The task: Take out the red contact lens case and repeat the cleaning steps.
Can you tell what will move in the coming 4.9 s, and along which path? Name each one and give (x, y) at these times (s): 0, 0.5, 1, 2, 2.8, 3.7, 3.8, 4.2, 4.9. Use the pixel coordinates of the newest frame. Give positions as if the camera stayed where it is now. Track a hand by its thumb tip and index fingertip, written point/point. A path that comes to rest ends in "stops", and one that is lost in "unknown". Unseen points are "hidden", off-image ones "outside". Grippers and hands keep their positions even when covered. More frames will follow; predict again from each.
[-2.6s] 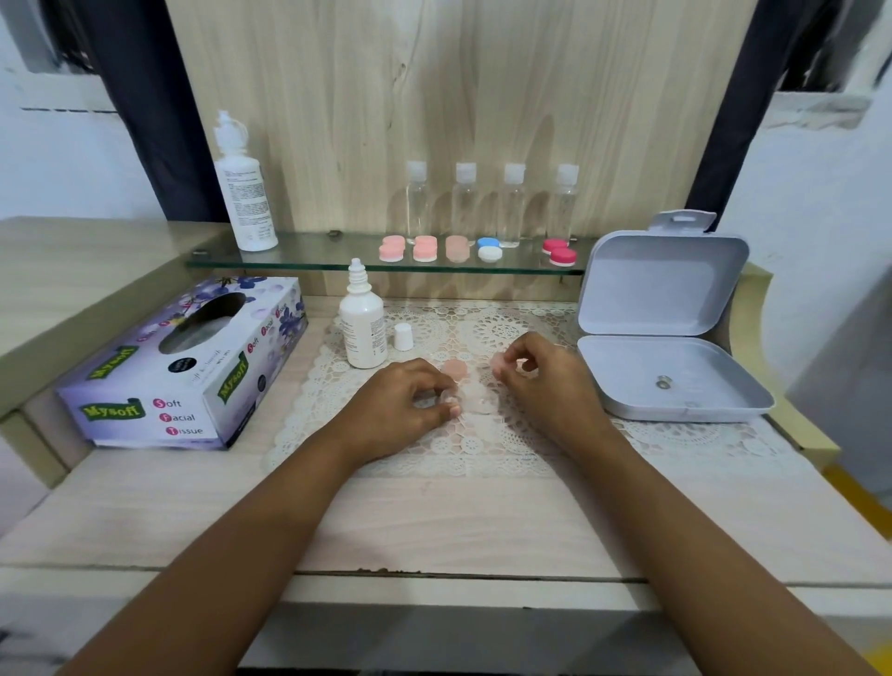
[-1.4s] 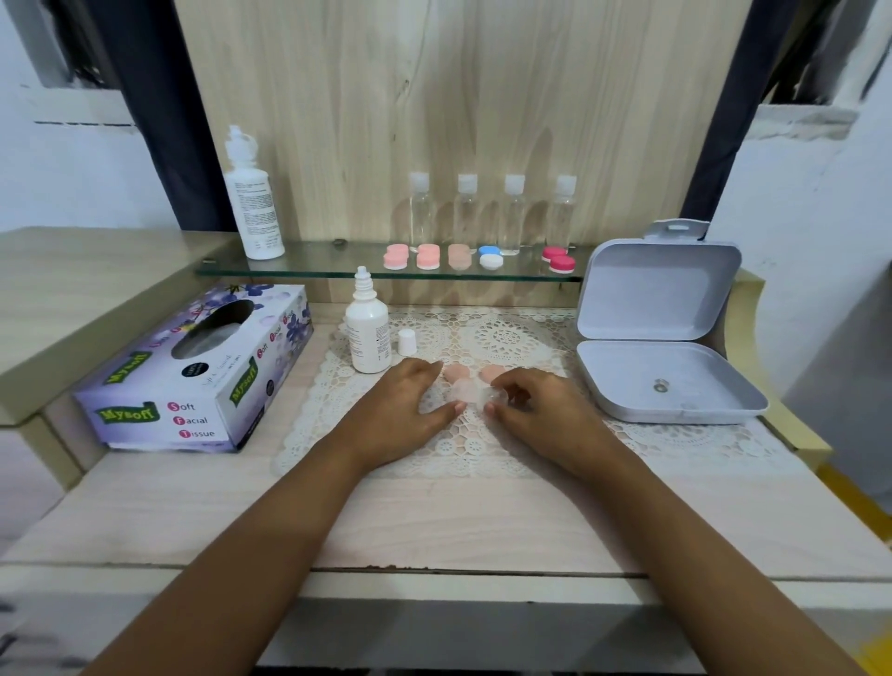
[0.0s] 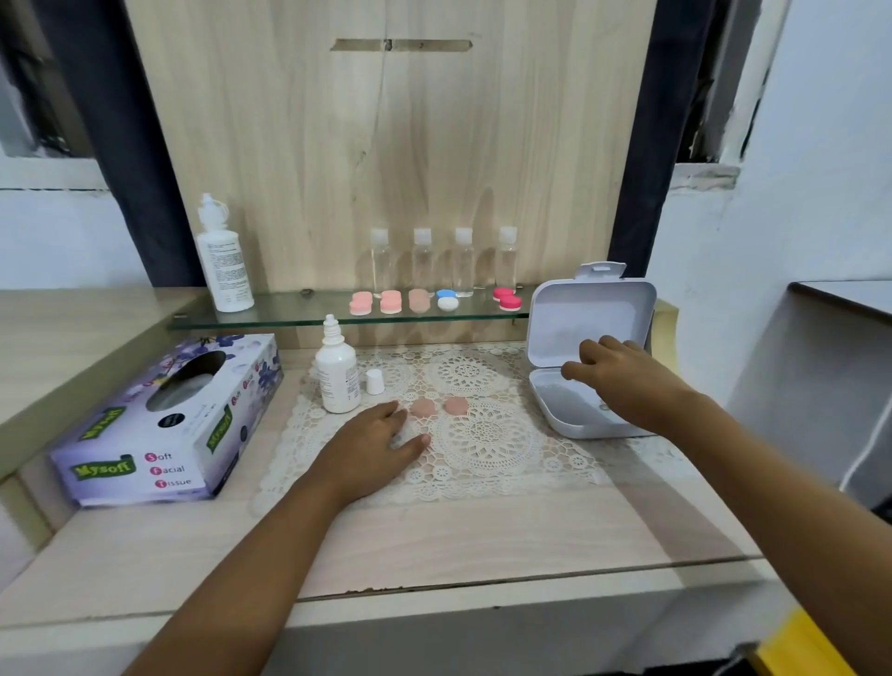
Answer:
white tissue: hidden hidden hidden hidden hidden (191, 378) (195, 375) (193, 381) (253, 341)
left hand: (429, 431)/(410, 401) (428, 432)/(410, 400) (430, 437)/(419, 398) (194, 379)/(220, 380) (193, 390)/(218, 392) (198, 349)/(206, 355) (193, 344)/(199, 350) (208, 360)/(214, 360) (277, 278)/(259, 284)
right hand: (638, 400)/(589, 383) (477, 397)/(480, 373) (451, 423)/(453, 411) stops

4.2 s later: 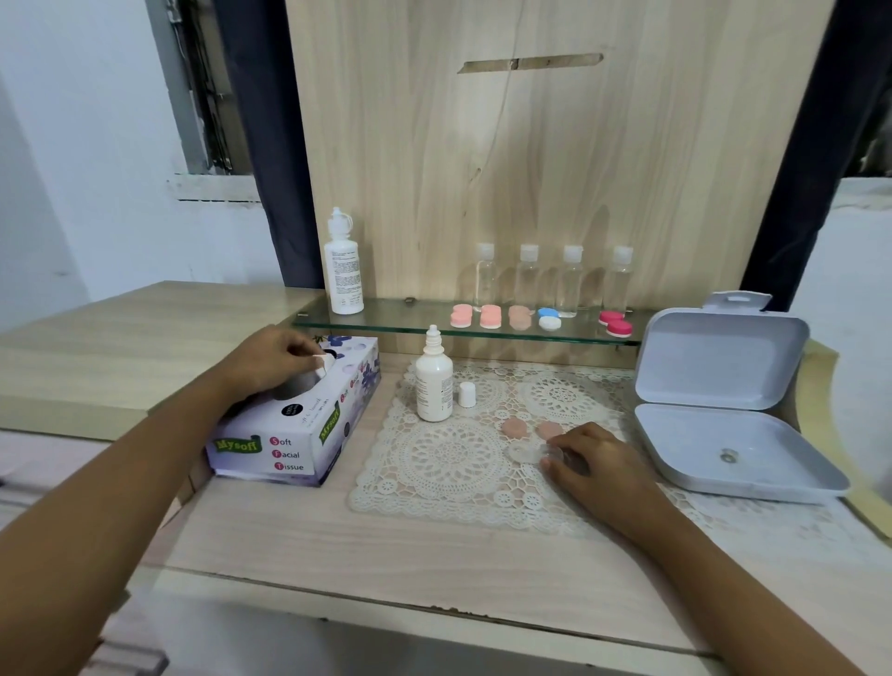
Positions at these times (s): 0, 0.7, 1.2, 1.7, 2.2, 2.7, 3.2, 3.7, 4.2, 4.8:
white tissue: (309, 375) (368, 345) (503, 458) (512, 462) (517, 458) (525, 452) (522, 458) (519, 461) (516, 461) (524, 446)
left hand: (323, 357)/(328, 357) (394, 289)/(378, 293) (525, 413)/(534, 413) (531, 447)/(528, 444) (527, 455)/(530, 443) (527, 465)/(515, 463) (533, 451)/(526, 445) (532, 454)/(534, 446) (528, 458)/(526, 454) (538, 421)/(535, 418)
right hand: (544, 450)/(541, 438) (543, 452)/(542, 441) (543, 451)/(543, 440) (540, 453)/(540, 440) (540, 456)/(541, 444) (540, 455)/(544, 447) (543, 457)/(543, 449) (540, 460)/(545, 456) (540, 457)/(543, 454) (554, 417)/(541, 416)

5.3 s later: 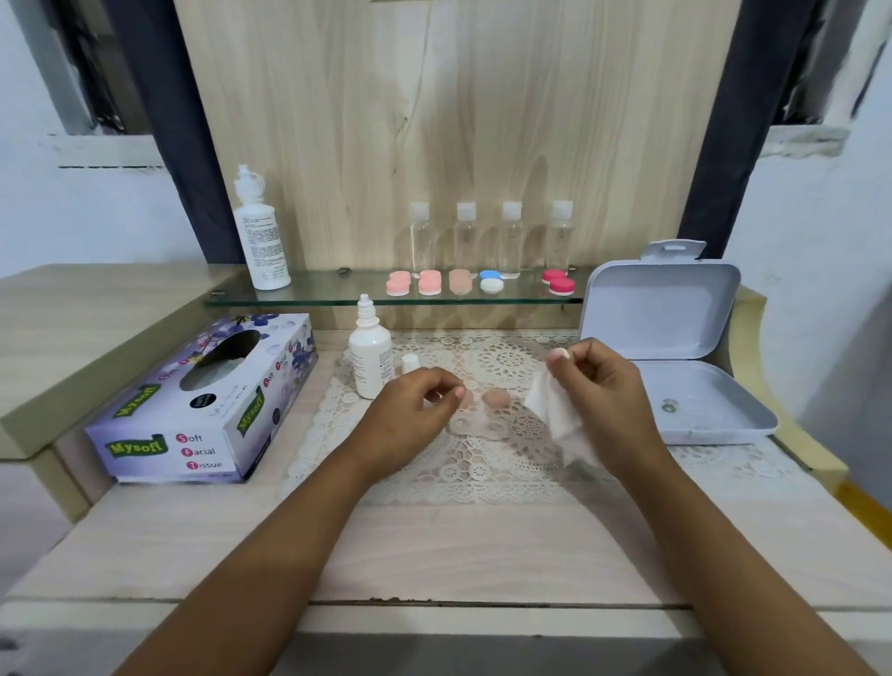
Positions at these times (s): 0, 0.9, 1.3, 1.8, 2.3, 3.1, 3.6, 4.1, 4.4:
white tissue: (557, 411) (505, 425) (498, 420) (498, 423) (502, 425) (515, 412) (524, 393) (507, 388) (505, 390)
clear contact lens case base: (478, 424) (478, 426) (476, 426) (475, 426) (476, 426) (484, 424) (485, 408) stops
left hand: (463, 388)/(468, 391) (483, 432)/(475, 419) (483, 435)/(474, 421) (482, 433)/(474, 421) (482, 432)/(475, 420) (480, 419)/(481, 418) (484, 427)/(485, 394) (484, 420)/(492, 400) (484, 418)/(492, 390)
right hand: (549, 351)/(558, 379) (490, 429)/(486, 409) (489, 428)/(484, 408) (490, 432)/(486, 418) (489, 430)/(486, 416) (497, 417)/(497, 404) (501, 400)/(505, 390) (500, 407)/(488, 394) (503, 408)/(494, 399)

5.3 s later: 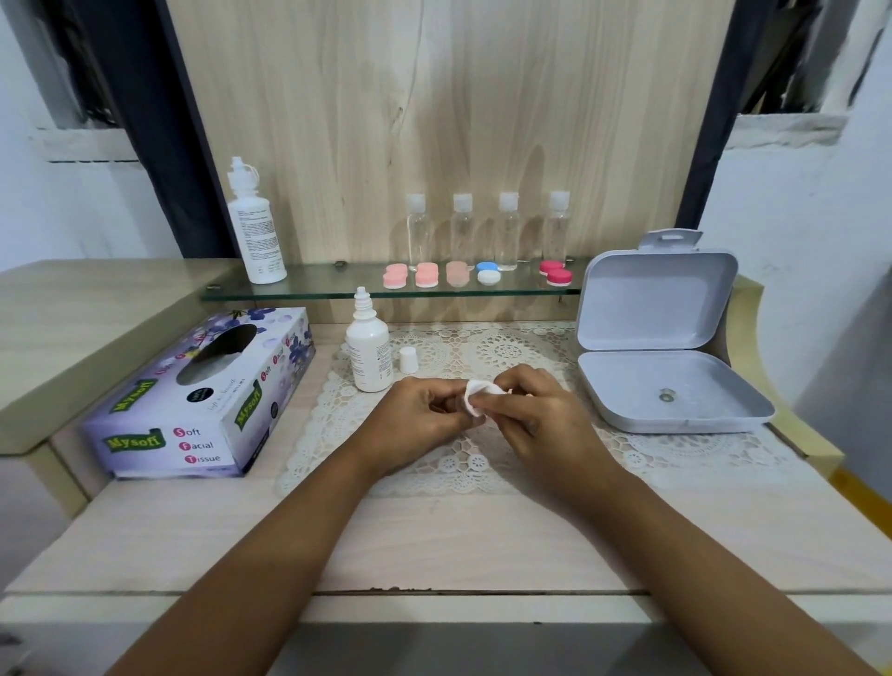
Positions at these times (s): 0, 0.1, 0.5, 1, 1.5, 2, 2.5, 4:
white tissue: (479, 392) (477, 394) (486, 386) (514, 414) (518, 399) (520, 400) (521, 405) outside
left hand: (487, 416)/(499, 395) (487, 414)/(499, 388) (474, 405)/(481, 371) (478, 408)/(486, 372) (471, 397)/(474, 372) (468, 415)/(466, 377) (452, 418)/(426, 385) outside
right hand: (485, 401)/(470, 397) (483, 403)/(467, 398) (497, 401)/(479, 390) (502, 388)/(500, 369) (508, 395)/(502, 364) (525, 406)/(524, 383) (524, 410)/(529, 415) outside

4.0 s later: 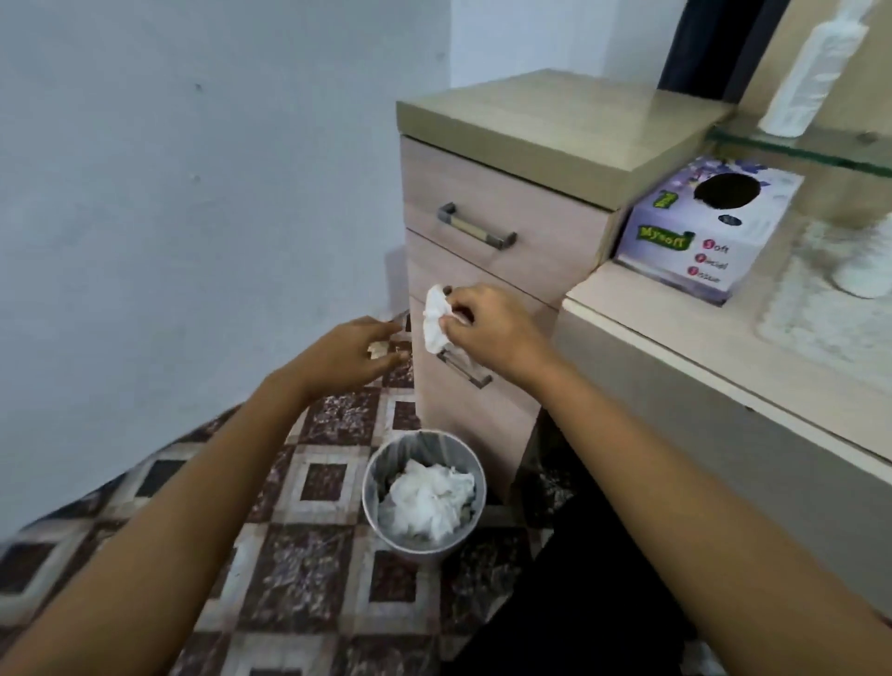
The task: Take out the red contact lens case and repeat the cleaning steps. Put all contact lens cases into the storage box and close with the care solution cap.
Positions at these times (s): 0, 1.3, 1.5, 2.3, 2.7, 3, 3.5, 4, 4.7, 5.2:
small white solution bottle: (867, 259) (867, 259) (867, 259) (867, 259) (867, 259) (867, 259) (867, 259) (890, 244) outside outside
white tissue: (438, 321) (423, 481) (423, 481) hidden hidden hidden hidden hidden hidden hidden
left hand: (405, 354)/(405, 323) (409, 375)/(404, 352) (435, 317)/(429, 285) outside outside outside outside outside outside outside
right hand: (447, 311)/(454, 318) (426, 360)/(427, 340) (450, 293)/(449, 264) outside outside outside outside outside outside outside

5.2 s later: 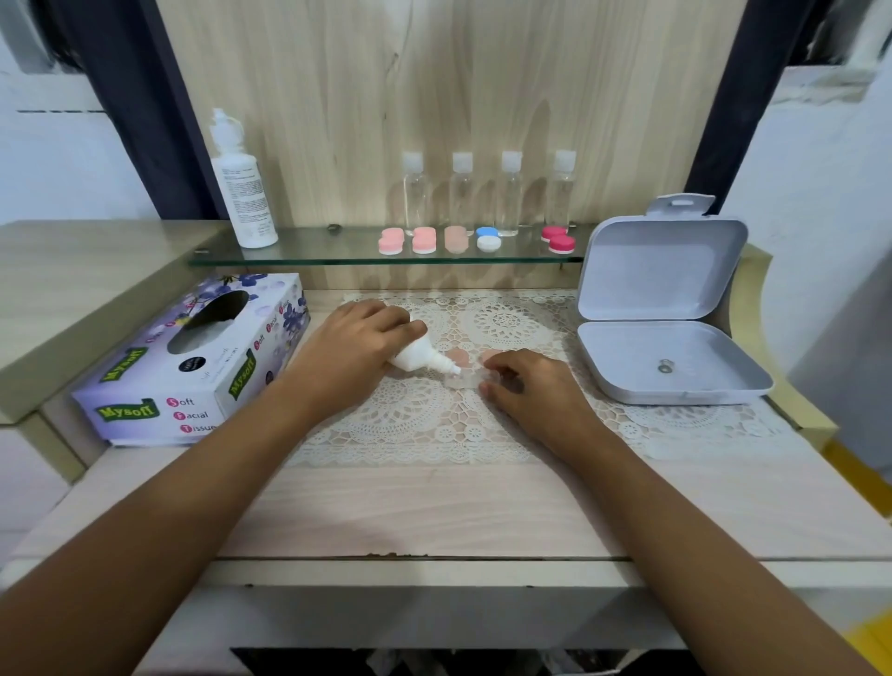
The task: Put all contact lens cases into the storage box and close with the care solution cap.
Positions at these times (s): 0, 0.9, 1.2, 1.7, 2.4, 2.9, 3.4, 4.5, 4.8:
small white solution bottle: (411, 353) (413, 350) (413, 350) (427, 346) (440, 348) (441, 347) (442, 348) (352, 307) (352, 306)
left hand: (395, 371)/(413, 328) (397, 370)/(415, 325) (398, 367)/(413, 326) (409, 365)/(426, 319) (420, 360)/(442, 323) (417, 357)/(443, 322) (418, 363)/(444, 325) (391, 319)/(340, 288) (410, 297)/(381, 256)

